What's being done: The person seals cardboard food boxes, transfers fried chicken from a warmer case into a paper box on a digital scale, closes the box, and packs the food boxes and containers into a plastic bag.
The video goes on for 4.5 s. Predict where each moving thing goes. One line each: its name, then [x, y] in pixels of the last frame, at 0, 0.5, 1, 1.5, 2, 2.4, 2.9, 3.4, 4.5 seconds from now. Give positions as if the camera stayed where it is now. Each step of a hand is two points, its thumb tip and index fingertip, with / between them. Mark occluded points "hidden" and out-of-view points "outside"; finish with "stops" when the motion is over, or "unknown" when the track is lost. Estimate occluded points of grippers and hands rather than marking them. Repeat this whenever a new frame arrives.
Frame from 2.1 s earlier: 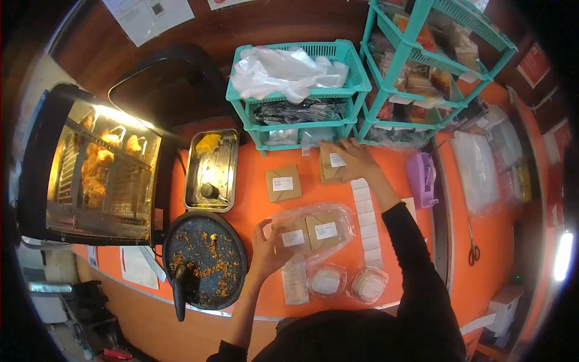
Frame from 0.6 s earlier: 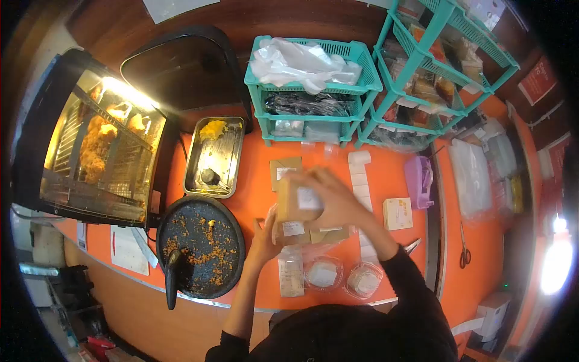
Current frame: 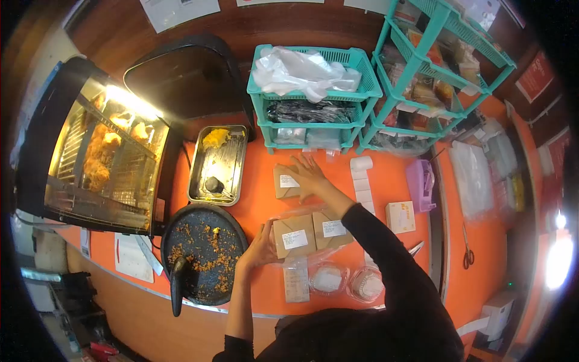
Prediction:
brown cardboard food box with label: [289, 181] [339, 218] [337, 229] stops
small white printed food box: [401, 216] [401, 216] [402, 222] [339, 216] [285, 248] [294, 249] [319, 253] [303, 247] [294, 244]
clear plastic bag: [312, 237] [308, 238] [323, 237] [316, 243] [312, 237] [323, 246] [316, 225] [328, 229] [331, 236]
left hand: [284, 257]/[278, 218] [285, 257]/[277, 219] [287, 253]/[286, 208] [278, 257]/[272, 223] [275, 262]/[266, 219] [300, 267]/[277, 222] [319, 258]/[327, 225] [331, 254]/[348, 215] [334, 255]/[339, 221]
right hand: [296, 193]/[279, 165] [352, 234]/[334, 194] [401, 237]/[391, 198] [332, 246]/[335, 168] [295, 263]/[270, 225] [289, 265]/[281, 227] [328, 195]/[324, 187] [348, 199]/[338, 194] [370, 218]/[372, 217]

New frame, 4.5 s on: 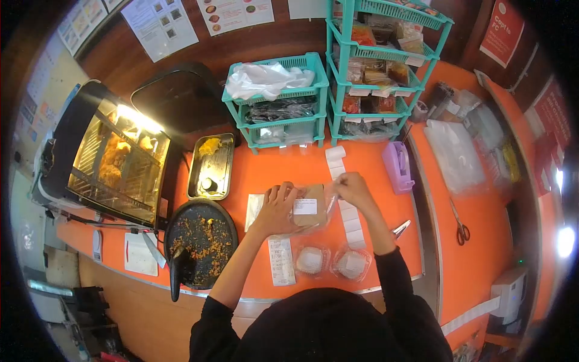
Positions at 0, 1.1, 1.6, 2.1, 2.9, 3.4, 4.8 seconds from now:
small white printed food box: [260, 212] [266, 205] [269, 203] [274, 205] [261, 211] stops
clear plastic bag: [297, 208] [291, 205] [290, 211] [292, 209] [283, 211] [278, 210] [278, 200]
left hand: [301, 225]/[300, 192] [273, 219]/[262, 202] [272, 225]/[261, 193] [272, 231]/[263, 187] [275, 178]/[285, 172] [288, 201]/[272, 195] [264, 200]/[255, 184]
right hand: [333, 191]/[336, 190] [321, 176]/[313, 173] [319, 175]/[314, 174] [315, 178]/[310, 179] [283, 185]/[286, 182] [296, 211]/[292, 199] [289, 208]/[282, 199]

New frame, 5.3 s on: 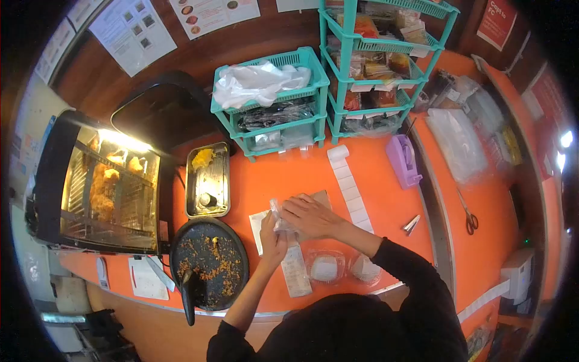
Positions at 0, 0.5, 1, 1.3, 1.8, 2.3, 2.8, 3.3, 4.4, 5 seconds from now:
brown cardboard food box with label: [317, 205] [317, 205] [317, 205] [317, 205] [283, 174] [278, 180] [313, 260] [313, 191] [325, 176] [327, 170]
brown cardboard food box with label: hidden hidden hidden hidden [308, 250] [353, 299] hidden hidden hidden hidden
brown cardboard food box with label: hidden hidden hidden hidden [329, 199] [353, 222] [379, 256] hidden hidden hidden
small white printed food box: [266, 230] [266, 230] [266, 230] [266, 230] [257, 242] [208, 290] [325, 179] [321, 232] [325, 216] [316, 224]
clear plastic bag: [289, 220] [293, 218] [295, 220] [303, 220] [295, 211] [311, 265] [354, 237] [329, 210] [326, 196] [321, 199]
left hand: [284, 232]/[282, 211] [308, 233]/[299, 210] [305, 213]/[292, 200] [306, 216]/[298, 217] [257, 137]/[255, 172] [179, 142]/[184, 163] [367, 209]/[343, 222] [316, 184]/[302, 197] [322, 188]/[322, 179] [317, 190]/[318, 179]
right hand: [291, 225]/[286, 215] [285, 222]/[277, 202] [282, 216]/[287, 200] [315, 246]/[318, 218] [335, 232]/[342, 215] [328, 264]/[372, 235] [360, 198]/[331, 205] [429, 115]/[429, 114] [345, 199]/[343, 195] [320, 196]/[326, 195]

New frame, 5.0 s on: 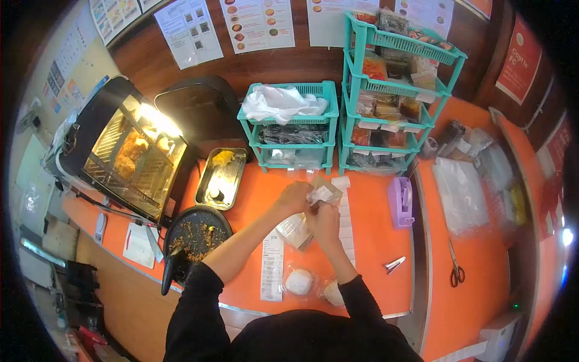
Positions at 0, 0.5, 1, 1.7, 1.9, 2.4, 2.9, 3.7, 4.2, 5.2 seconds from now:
brown cardboard food box with label: [324, 194] [324, 194] [324, 194] [324, 194] [324, 194] [324, 194] [324, 194] [311, 177] stops
small white printed food box: [295, 230] [295, 230] [295, 230] [295, 230] [295, 230] [295, 230] [295, 230] [285, 184] [275, 188] [275, 188]
clear plastic bag: [308, 213] [312, 210] [312, 211] [315, 215] [315, 215] [314, 216] [317, 215] [302, 185] [297, 187] [297, 187]
left hand: [306, 205]/[310, 195] [307, 197]/[308, 196] [309, 201]/[311, 197] [306, 204]/[309, 200] [308, 203]/[309, 200] [310, 209]/[307, 205] [311, 206]/[307, 204] [287, 177]/[285, 167] [260, 280]/[258, 244] [256, 285]/[257, 242]
right hand: [306, 209]/[313, 210] [312, 211]/[315, 208] [322, 196]/[324, 194] [318, 198]/[317, 197] [317, 200]/[317, 199] [324, 193]/[325, 186] [319, 207]/[321, 203] [290, 205]/[301, 187] [267, 268]/[265, 264] [268, 278]/[275, 266]

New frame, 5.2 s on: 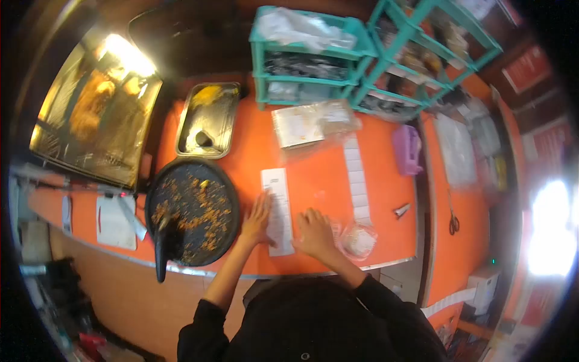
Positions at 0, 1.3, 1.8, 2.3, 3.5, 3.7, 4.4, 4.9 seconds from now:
printed paper receipt: [277, 212] [277, 212] [277, 212] [326, 146] [323, 127] stops
clear plastic bag: hidden hidden hidden hidden [458, 156] [471, 154] [495, 223] [470, 203]
left hand: [271, 246]/[269, 195] [394, 180]/[393, 180] [251, 206]/[249, 202] [276, 151]/[277, 155] [368, 173]/[366, 171] [434, 184]/[432, 183] [501, 206]/[497, 195] [479, 188]/[467, 176]
right hand: [295, 237]/[302, 222] [429, 204]/[431, 206] [281, 197]/[290, 193] [344, 143]/[354, 145] [462, 161]/[463, 159] [487, 148]/[487, 148] [467, 189]/[471, 184] [484, 199]/[475, 186]

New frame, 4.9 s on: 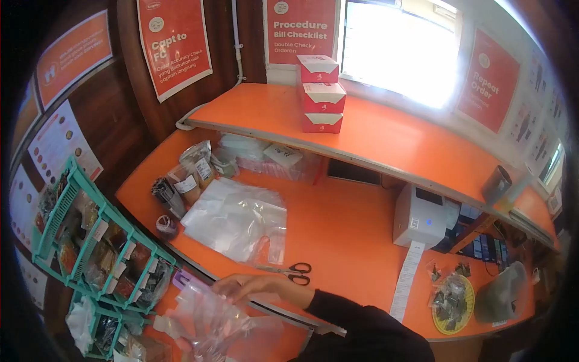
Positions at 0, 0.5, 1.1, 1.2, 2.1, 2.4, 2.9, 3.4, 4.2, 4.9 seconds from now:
clear plastic bag: [215, 324] outside outside outside outside outside outside outside outside outside
left hand: [197, 311]/[195, 297] [182, 341]/[179, 325] outside outside outside outside outside outside outside outside
right hand: [225, 294]/[211, 291] [213, 355]/[201, 354] outside outside outside [178, 360]/[185, 360] outside outside outside/[181, 359] outside/[122, 358]

